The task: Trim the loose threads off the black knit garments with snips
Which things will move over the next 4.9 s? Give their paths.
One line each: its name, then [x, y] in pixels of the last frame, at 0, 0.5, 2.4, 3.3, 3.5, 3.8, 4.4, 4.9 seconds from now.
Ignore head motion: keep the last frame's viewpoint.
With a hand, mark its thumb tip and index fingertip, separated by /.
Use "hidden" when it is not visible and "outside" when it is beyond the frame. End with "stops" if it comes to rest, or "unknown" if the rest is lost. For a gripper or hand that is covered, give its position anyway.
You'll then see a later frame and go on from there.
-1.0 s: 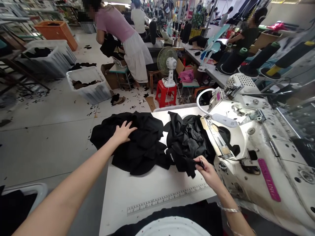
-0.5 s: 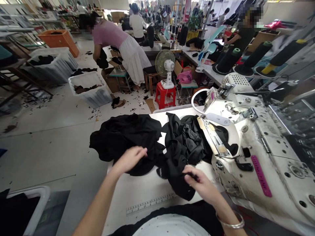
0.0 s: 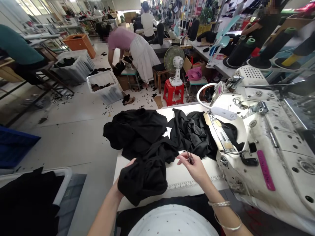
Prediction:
small thread snips: [190, 158] [170, 159] [218, 130] [184, 173] [175, 178] [175, 191] [181, 180] [170, 171]
black knit garment: [145, 176] [147, 173] [139, 174] [146, 172] [144, 174] stops
left hand: [138, 166]/[139, 157] [124, 166]/[135, 164] [93, 176]/[96, 169] [159, 180]/[155, 180] [160, 190]/[157, 183] [163, 175]/[169, 172] [164, 172]/[161, 174] [166, 172]/[166, 173]
right hand: [179, 156]/[177, 160] [158, 164]/[165, 164] [218, 134]/[212, 123] [173, 174]/[174, 169] [165, 180]/[168, 181] [164, 197]/[167, 195] [173, 178]/[175, 183] [171, 171]/[173, 177]

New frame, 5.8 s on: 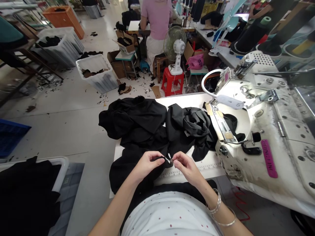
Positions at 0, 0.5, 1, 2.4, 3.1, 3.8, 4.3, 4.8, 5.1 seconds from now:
small thread snips: [171, 160] [169, 161] [175, 160] [194, 157] [210, 152] [178, 144] [183, 151] [173, 151] [177, 151]
black knit garment: [144, 164] [144, 164] [144, 164] [151, 159] [149, 150] [150, 153] [151, 156] stops
left hand: [167, 160]/[166, 162] [167, 159]/[166, 161] [167, 157]/[166, 159] [149, 136]/[144, 140] [151, 128]/[148, 130] [159, 137]/[156, 139] [164, 154]/[166, 155] [162, 148]/[162, 150] [164, 159]/[163, 156]
right hand: [173, 161]/[173, 162] [172, 161]/[171, 164] [174, 158]/[171, 158] [181, 165]/[185, 158] [198, 151]/[199, 157] [168, 148]/[168, 143] [174, 152]/[176, 156] [163, 156]/[164, 148] [167, 153]/[172, 159]

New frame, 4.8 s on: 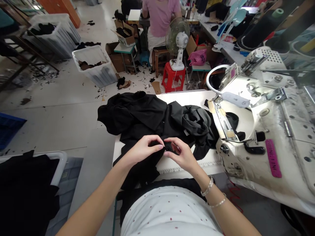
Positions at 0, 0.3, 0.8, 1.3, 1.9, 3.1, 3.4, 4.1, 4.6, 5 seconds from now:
small thread snips: [175, 148] [180, 149] [182, 154] [174, 159] [179, 160] [182, 160] [192, 150] [197, 149] [185, 154] [168, 144]
black knit garment: [153, 155] [154, 156] [154, 158] [154, 159] [155, 159] [155, 161] [157, 158] [157, 156] [155, 162] [151, 161]
left hand: [164, 146]/[164, 148] [166, 156]/[165, 154] [173, 160]/[172, 160] [173, 161]/[174, 162] [175, 162]/[175, 164] [167, 151]/[167, 154] [159, 142]/[157, 147] [150, 134]/[148, 138] [152, 177]/[162, 167] [169, 181]/[179, 177]
right hand: [165, 153]/[165, 145] [169, 151]/[174, 157] [181, 155]/[175, 160] [177, 158]/[176, 165] [175, 163]/[178, 163] [175, 163]/[175, 163] [179, 154]/[177, 153] [187, 151]/[191, 156] [182, 155]/[181, 159] [161, 146]/[163, 148]

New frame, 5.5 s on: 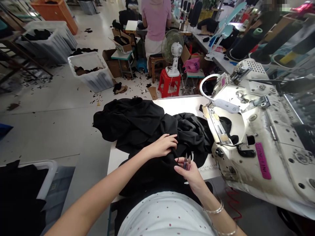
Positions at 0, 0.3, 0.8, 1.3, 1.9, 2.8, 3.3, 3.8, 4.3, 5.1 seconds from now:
small thread snips: [188, 163] [185, 163] [189, 161] [187, 157] [177, 161] [177, 160] [176, 159] [176, 158] [206, 144] [213, 165]
black knit garment: [158, 167] [162, 165] [163, 167] [162, 169] [163, 169] [163, 169] [163, 169] [163, 169] [171, 152] [191, 139]
left hand: [170, 149]/[176, 150] [168, 148]/[172, 148] [173, 155]/[172, 160] [174, 161]/[172, 161] [174, 162]/[173, 162] [174, 163]/[174, 163] [175, 161]/[174, 161] [175, 162]/[174, 161] [158, 145]/[156, 136] [152, 129]/[149, 130]
right hand: [173, 167]/[175, 161] [174, 163]/[174, 162] [174, 164]/[175, 161] [174, 157]/[176, 158] [178, 161]/[179, 166] [178, 160]/[177, 165] [176, 159]/[176, 164] [177, 156]/[176, 161] [196, 142]/[195, 147] outside/[302, 115]

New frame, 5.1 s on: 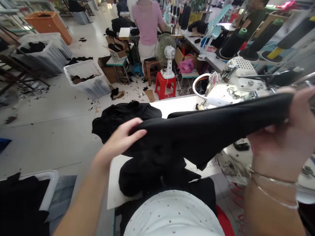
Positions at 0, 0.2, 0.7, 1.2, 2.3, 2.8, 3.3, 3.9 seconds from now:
small thread snips: [210, 161] [212, 166] [165, 151] [186, 151] [184, 157] [183, 157] [193, 151] [181, 142]
black knit garment: [185, 138] [165, 163] [161, 168] [168, 162] [169, 167] [169, 167] [172, 158] [172, 156]
left hand: [148, 131]/[146, 132] [125, 168]/[123, 171] [154, 149]/[158, 151] [169, 139]/[177, 136] [178, 159]/[181, 141] [179, 160]/[182, 138] [164, 138]/[165, 135] [169, 137]/[171, 135]
right hand: [309, 92]/[278, 108] [202, 172]/[205, 174] [164, 154]/[167, 151] [179, 148]/[176, 150] [181, 155]/[181, 159] [181, 155]/[184, 160] [185, 147]/[185, 152] [175, 139]/[176, 139]

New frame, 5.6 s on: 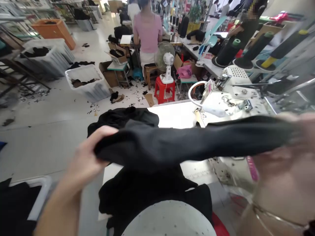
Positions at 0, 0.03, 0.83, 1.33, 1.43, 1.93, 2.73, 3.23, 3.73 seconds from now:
small thread snips: hidden hidden [187, 168] [185, 168] [180, 170] [174, 168] [184, 171] [184, 177] [176, 169]
black knit garment: [177, 146] [169, 154] [157, 173] [155, 175] [155, 176] [154, 178] [154, 177] [151, 174] [151, 172]
left hand: [122, 148]/[126, 138] [113, 154]/[120, 146] [175, 164]/[176, 165] [173, 166]/[172, 165] [173, 167]/[171, 166] [173, 170]/[171, 169] [167, 169]/[166, 169] [170, 170]/[167, 171] [171, 169]/[162, 164]

